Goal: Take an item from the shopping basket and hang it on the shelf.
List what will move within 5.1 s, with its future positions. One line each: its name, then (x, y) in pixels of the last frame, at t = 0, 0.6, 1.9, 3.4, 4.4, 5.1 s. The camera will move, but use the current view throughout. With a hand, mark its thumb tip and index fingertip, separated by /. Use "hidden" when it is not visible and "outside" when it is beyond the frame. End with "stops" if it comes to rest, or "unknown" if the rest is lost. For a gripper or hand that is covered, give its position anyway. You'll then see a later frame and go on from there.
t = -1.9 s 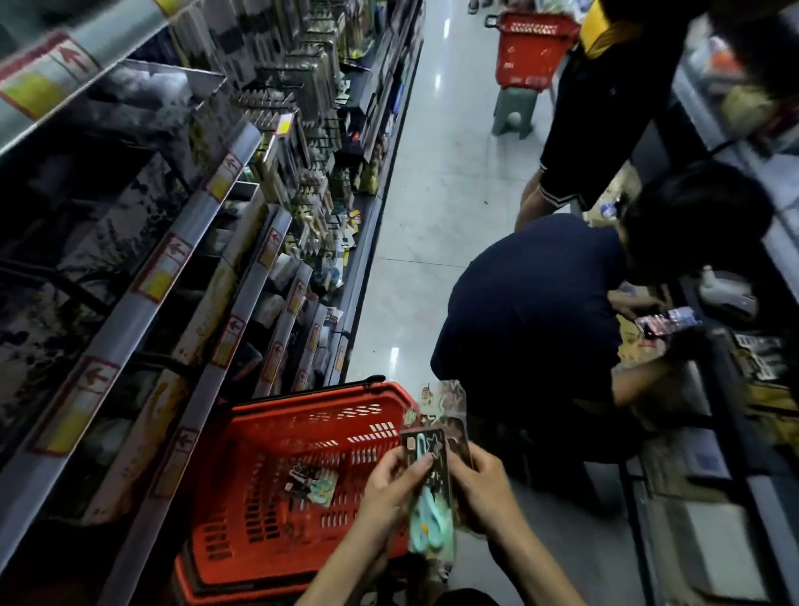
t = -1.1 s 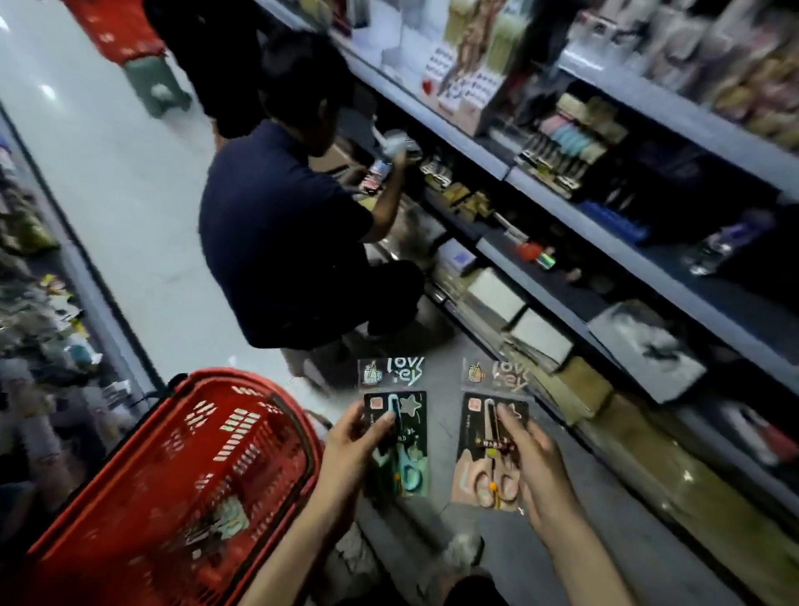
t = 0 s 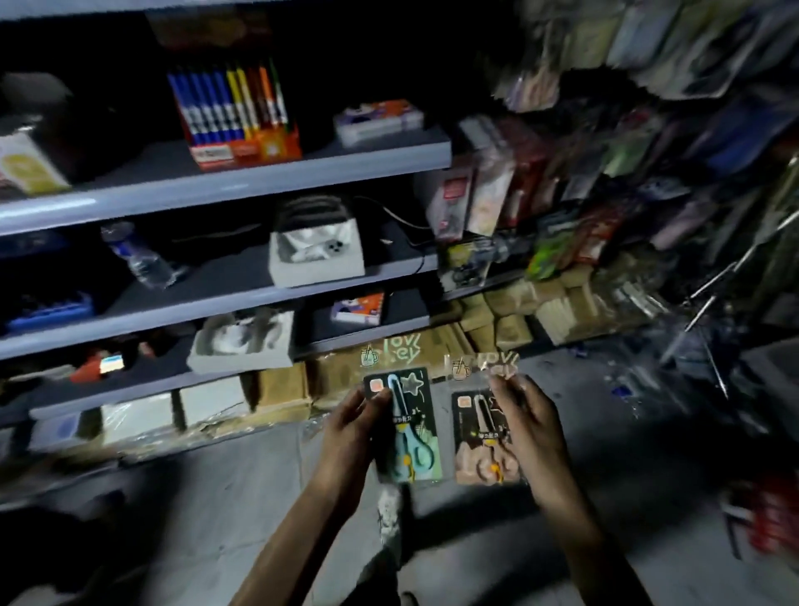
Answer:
teal scissors pack: (403, 412) (536, 280) (590, 140) (583, 65) (566, 64) (556, 59)
pink scissors pack: (486, 422) (610, 317) (633, 142) (601, 67) (589, 90) (575, 101)
left hand: (391, 399)/(400, 396) (528, 263)/(529, 258) (567, 112)/(576, 114) outside (570, 33)/outside (545, 69)/(526, 53)
right hand: (495, 379)/(488, 383) (629, 286)/(627, 284) (610, 99)/(608, 103) (609, 10)/(605, 11) (590, 6)/(586, 14) (581, 12)/(579, 18)

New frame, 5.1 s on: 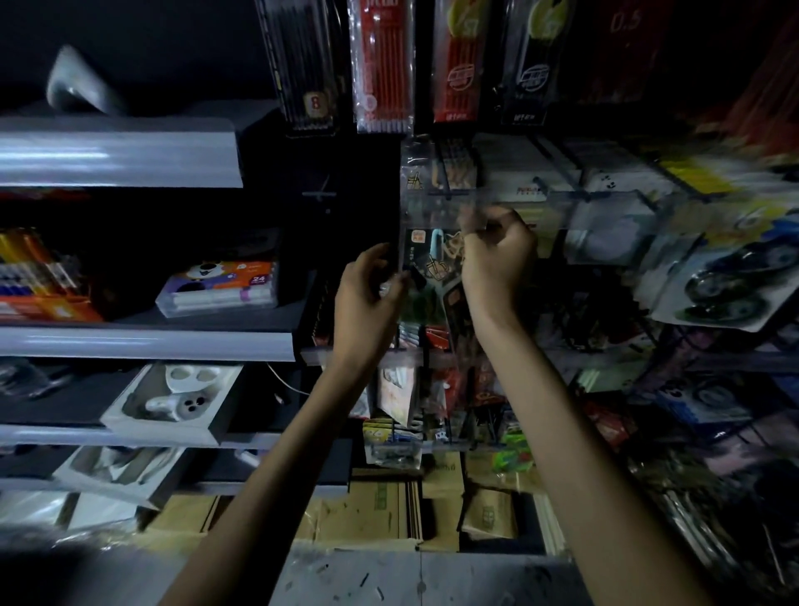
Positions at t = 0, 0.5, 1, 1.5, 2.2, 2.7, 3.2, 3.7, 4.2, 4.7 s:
teal scissors pack: (433, 260) (435, 259) (439, 261) (432, 247) (434, 241) (435, 240) (435, 237) (438, 234) (446, 233) (446, 233)
pink scissors pack: (459, 319) (468, 347) (472, 391) (462, 375) (459, 359) (464, 354) (465, 349) (481, 350) (479, 364) (459, 363)
left hand: (406, 273)/(391, 246) (416, 280)/(410, 277) (410, 294)/(406, 271) (414, 296)/(395, 250) (411, 276)/(400, 252) (414, 262)/(407, 268) (411, 265)/(403, 269) (420, 275)/(401, 276) (476, 348)/(474, 350) (422, 349)/(432, 341)
right hand: (466, 208)/(469, 213) (459, 239)/(470, 238) (461, 304)/(477, 269) (454, 291)/(473, 250) (452, 276)/(473, 249) (450, 259)/(462, 267) (449, 255)/(465, 266) (471, 261)/(476, 284) (493, 263)/(482, 295) (485, 314)/(476, 314)

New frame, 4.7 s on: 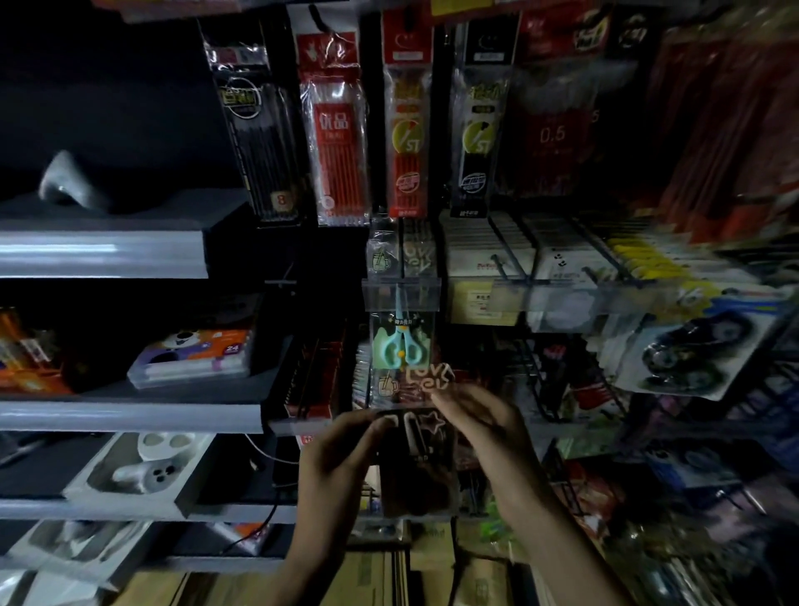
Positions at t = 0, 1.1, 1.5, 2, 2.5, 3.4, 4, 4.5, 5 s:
pink scissors pack: (417, 444) (446, 408) (423, 372) (403, 350) (400, 363) (393, 364) (396, 356) (394, 346) (399, 342)
left hand: (382, 428)/(391, 420) (388, 315)/(380, 294) (382, 301)/(377, 264) (376, 310)/(371, 264) (374, 322)/(367, 267) (371, 324)/(365, 270) (371, 335)/(379, 303) (372, 369)/(362, 350) (379, 380)/(362, 361)
right hand: (441, 393)/(434, 392) (462, 356)/(463, 355) (438, 318)/(441, 316) (419, 304)/(424, 303) (421, 301)/(429, 299) (419, 295)/(425, 297) (420, 302)/(423, 316) (428, 330)/(426, 349) (417, 396)/(429, 370)

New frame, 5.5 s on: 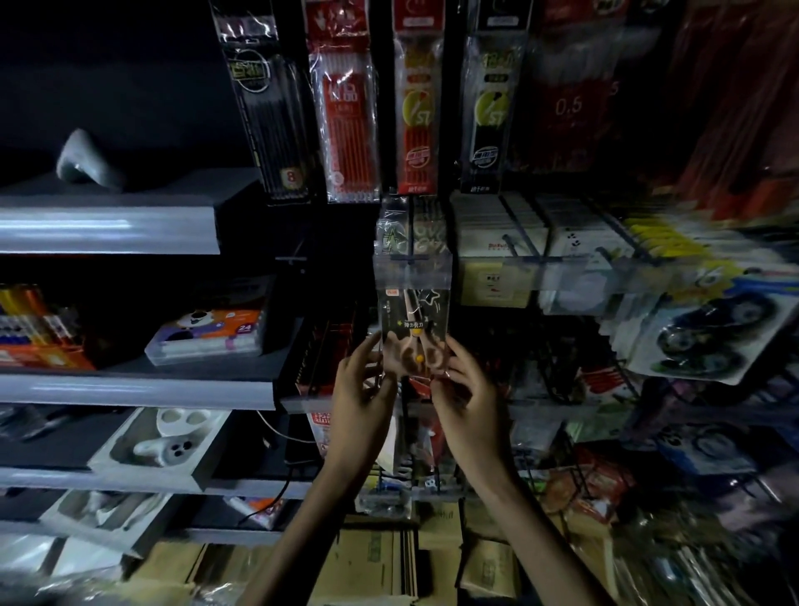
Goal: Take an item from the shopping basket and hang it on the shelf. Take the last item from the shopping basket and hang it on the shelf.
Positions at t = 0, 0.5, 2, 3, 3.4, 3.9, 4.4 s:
pink scissors pack: (415, 317) (411, 299) (413, 296) (416, 296) hidden hidden hidden
left hand: (389, 371)/(378, 329) (391, 342)/(387, 313) (392, 332)/(379, 322) (319, 461)/(317, 443) outside unknown
right hand: (433, 379)/(447, 335) (424, 353)/(439, 313) (428, 332)/(448, 316) (376, 430)/(377, 421) outside outside unknown

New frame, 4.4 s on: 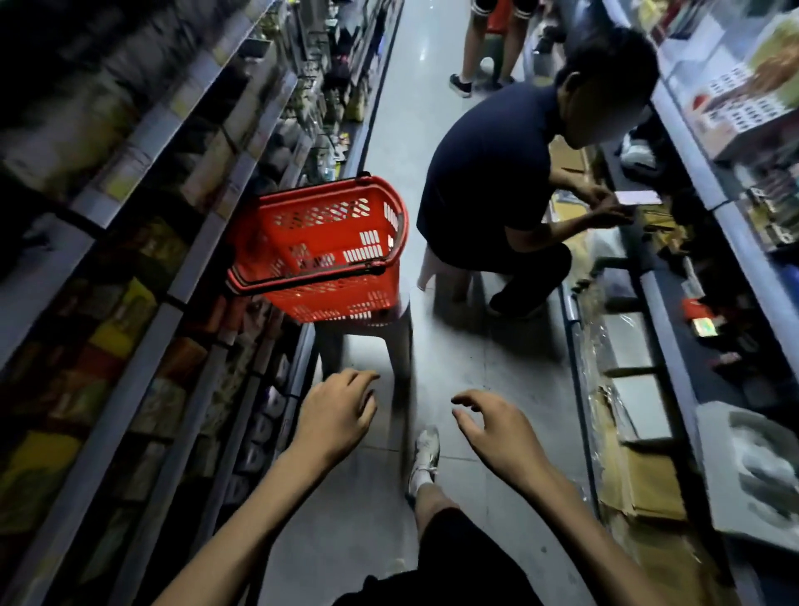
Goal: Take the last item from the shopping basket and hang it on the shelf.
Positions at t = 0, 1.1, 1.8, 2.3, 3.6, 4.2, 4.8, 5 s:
teal scissors pack: hidden (313, 283) (313, 283) (316, 282) (319, 220) (380, 189) (494, 251) (532, 269)
left hand: (370, 401)/(372, 382) (359, 270)/(356, 264) (327, 275)/(323, 270) (315, 293)/(321, 274) (307, 216)/(304, 228) (367, 201)/(369, 205) (499, 216)/(500, 226) (554, 218)/(556, 235)
right hand: (455, 410)/(451, 403) (404, 233)/(402, 232) (377, 238)/(380, 236) (378, 240)/(382, 241) (379, 240)/(382, 242) (387, 180)/(387, 179) (504, 239)/(505, 235) (545, 256)/(547, 251)

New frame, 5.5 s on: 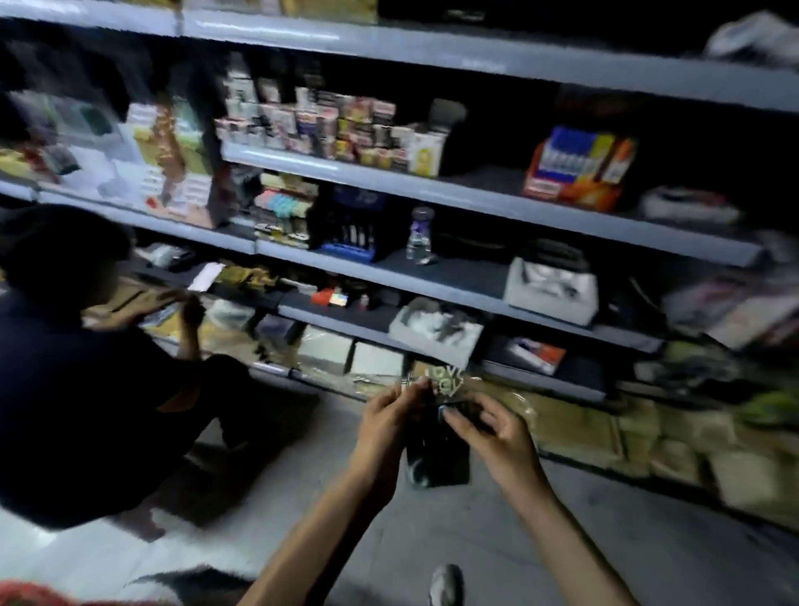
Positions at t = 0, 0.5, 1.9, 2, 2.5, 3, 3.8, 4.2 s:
teal scissors pack: (437, 427) (798, 465) outside outside outside outside outside outside
left hand: (426, 383)/(442, 394) (739, 447)/(736, 450) outside outside outside outside outside outside
right hand: (445, 411)/(447, 402) (792, 442)/(782, 431) outside outside outside outside outside outside

